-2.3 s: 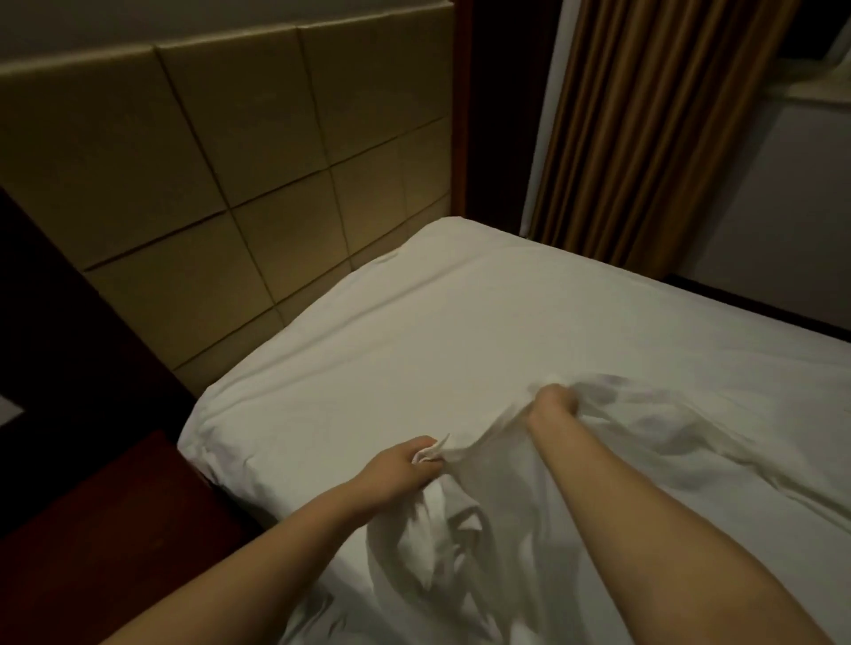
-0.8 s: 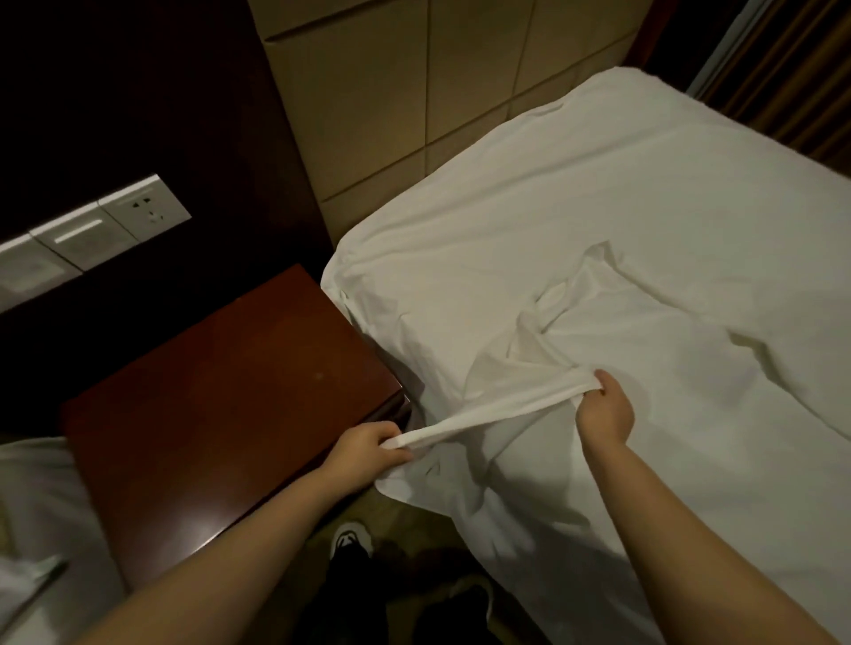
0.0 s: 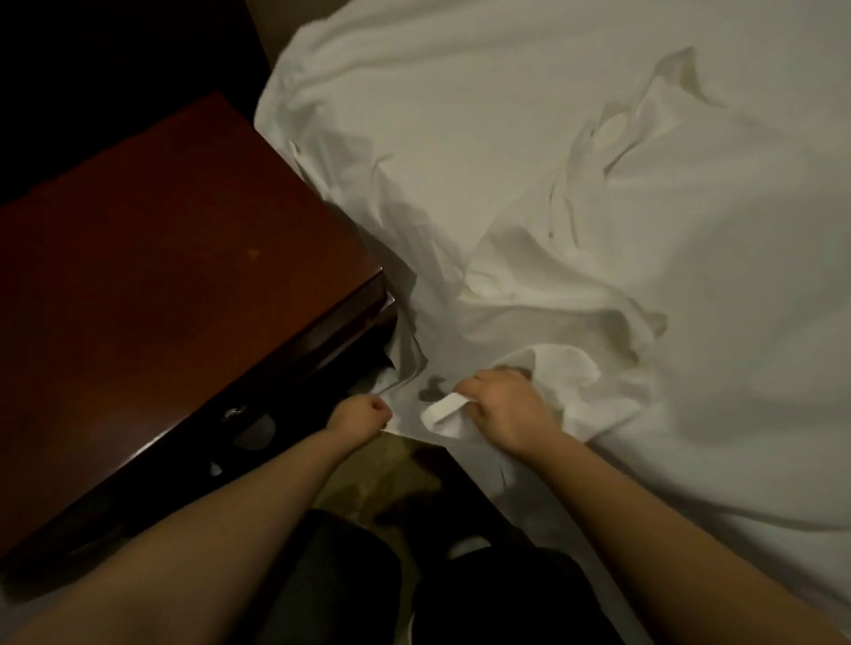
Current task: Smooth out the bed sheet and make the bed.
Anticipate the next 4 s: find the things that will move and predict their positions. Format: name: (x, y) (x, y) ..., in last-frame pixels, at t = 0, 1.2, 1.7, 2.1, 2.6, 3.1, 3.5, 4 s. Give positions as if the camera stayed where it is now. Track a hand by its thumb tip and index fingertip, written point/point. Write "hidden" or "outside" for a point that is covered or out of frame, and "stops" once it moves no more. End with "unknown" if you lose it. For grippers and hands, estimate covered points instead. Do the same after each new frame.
white bed sheet: (638, 332) outside outside outside outside (844, 514) outside (822, 644)
left hand: (391, 411)/(391, 419) (437, 279)/(459, 270) (518, 309)/(471, 326) (453, 379)/(457, 387) (271, 445)/(291, 441) (157, 539)/(204, 464) (146, 525)/(165, 463) (119, 588)/(38, 603)
right hand: (470, 410)/(461, 404) (552, 295)/(532, 316) outside (836, 226)/(849, 219) (671, 305)/(649, 310) (558, 240)/(538, 233) (518, 323)/(520, 252) outside/(176, 588)

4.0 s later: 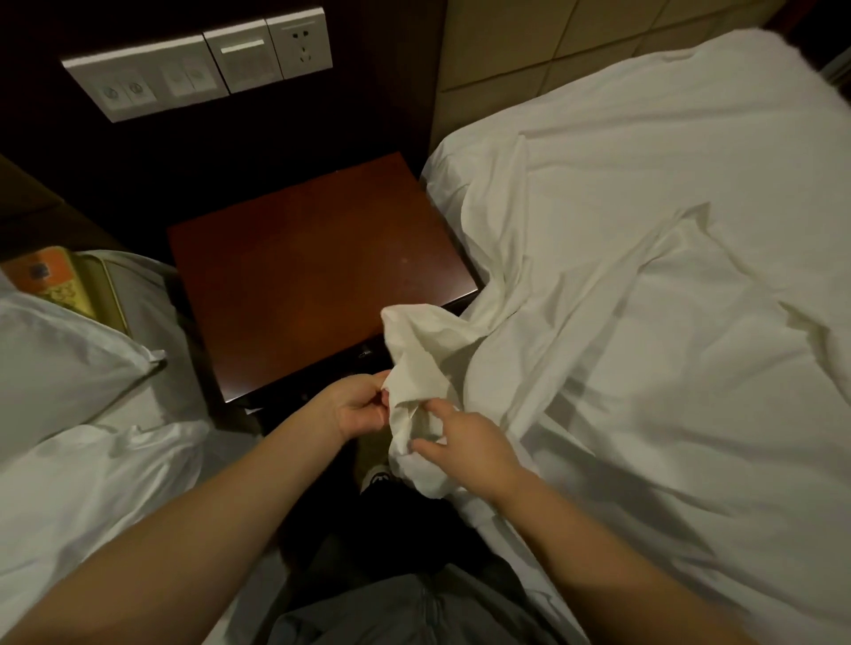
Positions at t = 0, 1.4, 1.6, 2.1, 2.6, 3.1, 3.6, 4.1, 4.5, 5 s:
white bed sheet: (625, 426) (749, 488) (709, 480) (789, 497) (756, 486) (563, 410) (499, 380) (456, 316) (487, 278) (457, 229)
left hand: (400, 390)/(405, 377) (412, 382)/(426, 390) (401, 399)/(414, 406) (479, 363)/(480, 390) (386, 290)/(423, 295) (274, 209)/(308, 217) (266, 180)/(278, 180) (247, 138)/(253, 161) (312, 148)/(300, 159) (299, 101)/(332, 91)
right hand: (411, 437)/(421, 395) (465, 431)/(462, 380) (477, 393)/(460, 384) (527, 368)/(526, 337) (473, 318)/(457, 321) (349, 211)/(335, 227) (263, 181)/(241, 189) (329, 194)/(324, 134) (426, 163)/(394, 157) (311, 80)/(292, 65)

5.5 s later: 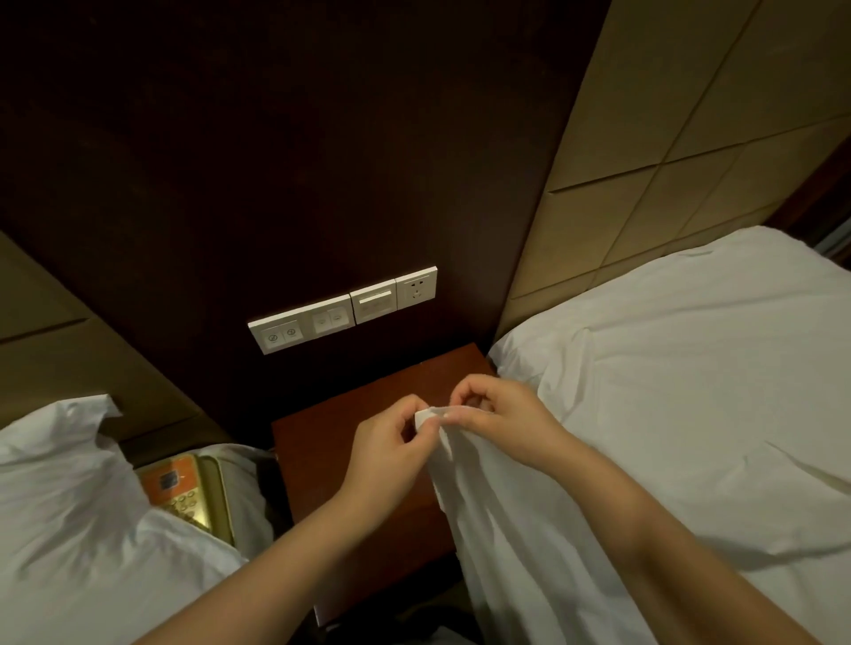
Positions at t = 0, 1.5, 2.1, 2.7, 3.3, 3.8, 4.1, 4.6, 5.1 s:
white bed sheet: (578, 545) (417, 563) (422, 575) (406, 563) (373, 524) (375, 517) (375, 519) (384, 518) (382, 515)
left hand: (436, 415)/(438, 435) (224, 535)/(231, 536) (212, 567)/(222, 565) (211, 551)/(220, 549) (201, 498)/(215, 484) (188, 499)/(195, 492) (186, 498)/(195, 491) (186, 497)/(194, 491) (178, 519)/(195, 508)
right hand: (437, 411)/(444, 413) (350, 499)/(357, 502) (376, 513)/(384, 513) (374, 476)/(384, 480) (349, 457)/(358, 455) (362, 452)/(369, 455) (339, 469)/(356, 473) (378, 479)/(385, 488) (368, 449)/(371, 453)

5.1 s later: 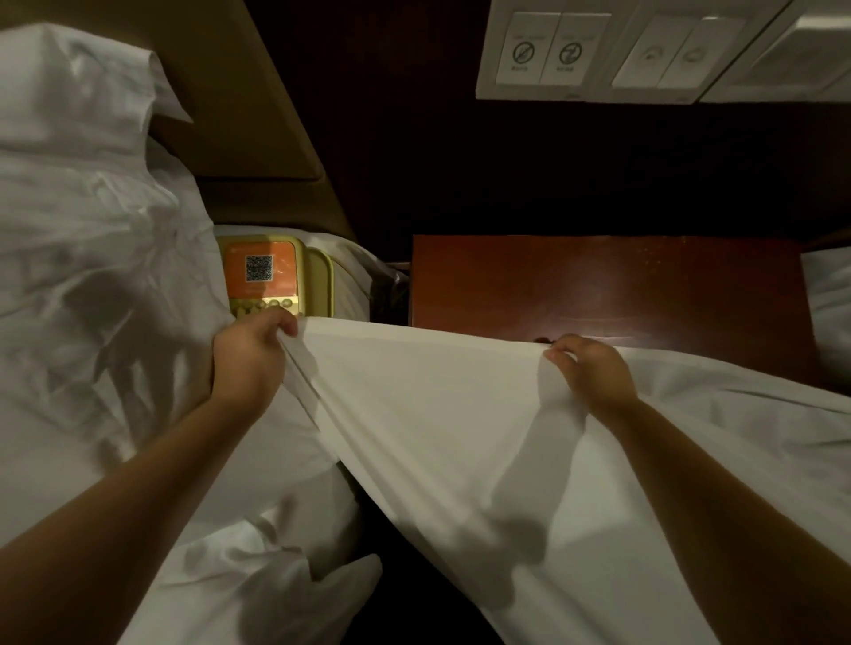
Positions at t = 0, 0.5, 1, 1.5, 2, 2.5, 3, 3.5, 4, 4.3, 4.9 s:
white bed sheet: (558, 472) (542, 465) (489, 478) (486, 463) (506, 469) (515, 475) (526, 482) (550, 490) (639, 465) (655, 474) (668, 518)
left hand: (270, 334)/(294, 330) (263, 338)/(290, 336) (274, 338)/(294, 338) (265, 336)/(291, 341) (266, 334)/(296, 330) (260, 333)/(281, 336) (275, 326)/(296, 333) (436, 368)/(452, 345) (404, 354)/(407, 329) (517, 428)/(490, 366) (519, 436)/(492, 352)
right hand: (550, 347)/(548, 350) (540, 347)/(543, 349) (346, 346)/(347, 327) (382, 341)/(385, 334) (418, 350)/(431, 369) (469, 371)/(482, 375) (485, 349)/(505, 362) (485, 341)/(501, 350) (487, 341)/(499, 340) (493, 347)/(504, 348) (637, 370)/(638, 383)

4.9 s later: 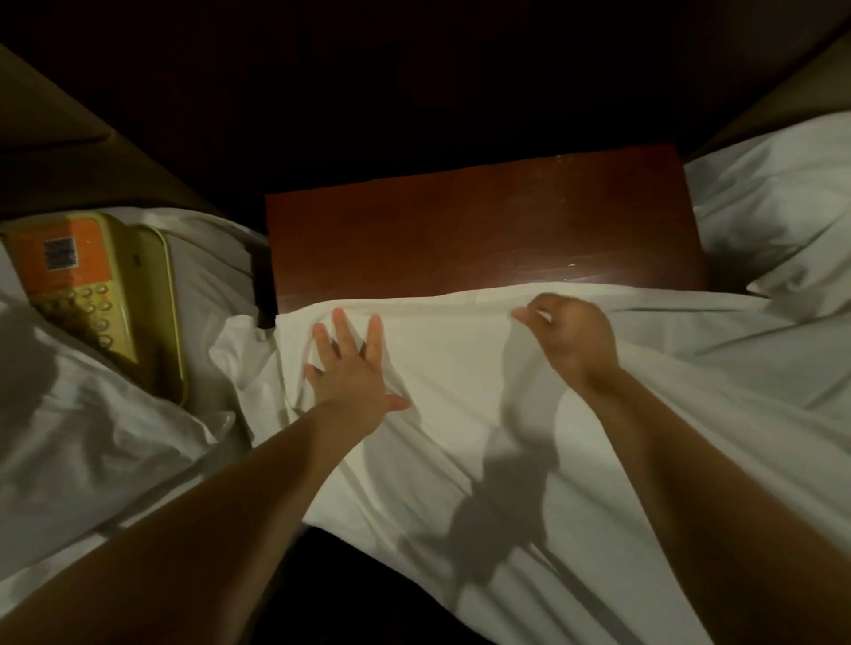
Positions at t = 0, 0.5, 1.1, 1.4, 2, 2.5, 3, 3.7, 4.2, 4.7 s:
white bed sheet: (558, 452) (532, 417) (547, 401) (523, 391) (512, 393) (506, 394) (494, 372) (478, 359) (487, 351) (545, 345)
left hand: (411, 394)/(370, 310) (379, 372)/(336, 290) (375, 368)/(325, 287) (367, 362)/(315, 283) (364, 358)/(316, 282) (358, 350)/(311, 269) (347, 337)/(297, 252) (343, 326)/(296, 242) (347, 281)/(335, 219) (489, 253)/(466, 210)
right hand: (516, 304)/(525, 318) (472, 257)/(484, 267) (510, 252)/(506, 247) (469, 224)/(472, 196) (424, 274)/(430, 272) (476, 216)/(483, 237) (457, 213)/(463, 215) (465, 212)/(463, 203) (459, 194)/(465, 193) (494, 216)/(499, 232)

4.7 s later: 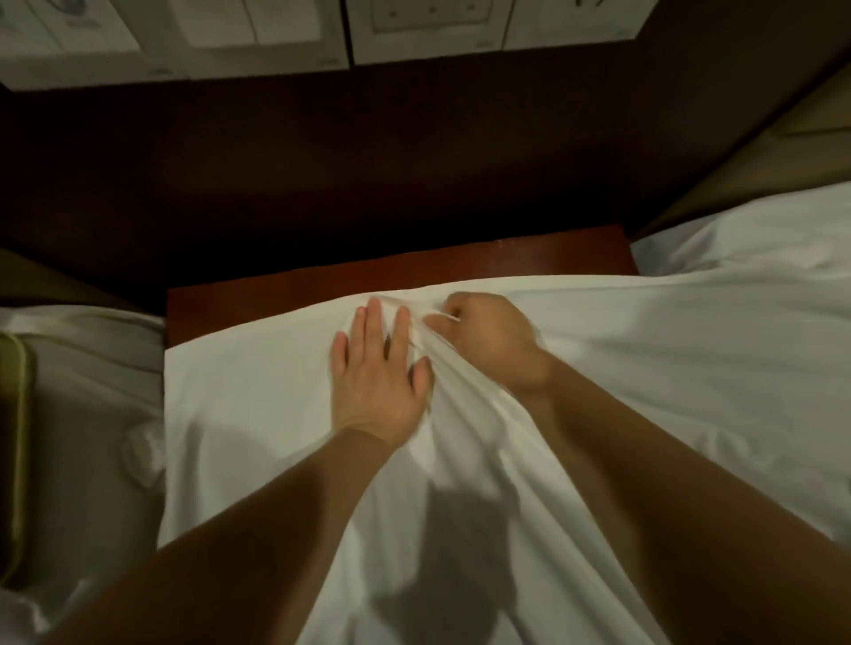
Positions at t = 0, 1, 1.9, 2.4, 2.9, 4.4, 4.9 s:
white bed sheet: (492, 459) (533, 440) (543, 436) (562, 434) (571, 451) (539, 428) (554, 429)
left hand: (422, 351)/(398, 301) (421, 352)/(399, 306) (418, 354)/(400, 314) (416, 353)/(397, 315) (418, 354)/(399, 312) (405, 345)/(385, 307) (407, 346)/(388, 304)
right hand: (425, 309)/(436, 324) (575, 270)/(590, 266) (633, 246)/(641, 255) (672, 233)/(666, 228) (638, 288)/(645, 280) (637, 268)/(643, 274) (635, 249)/(639, 237)

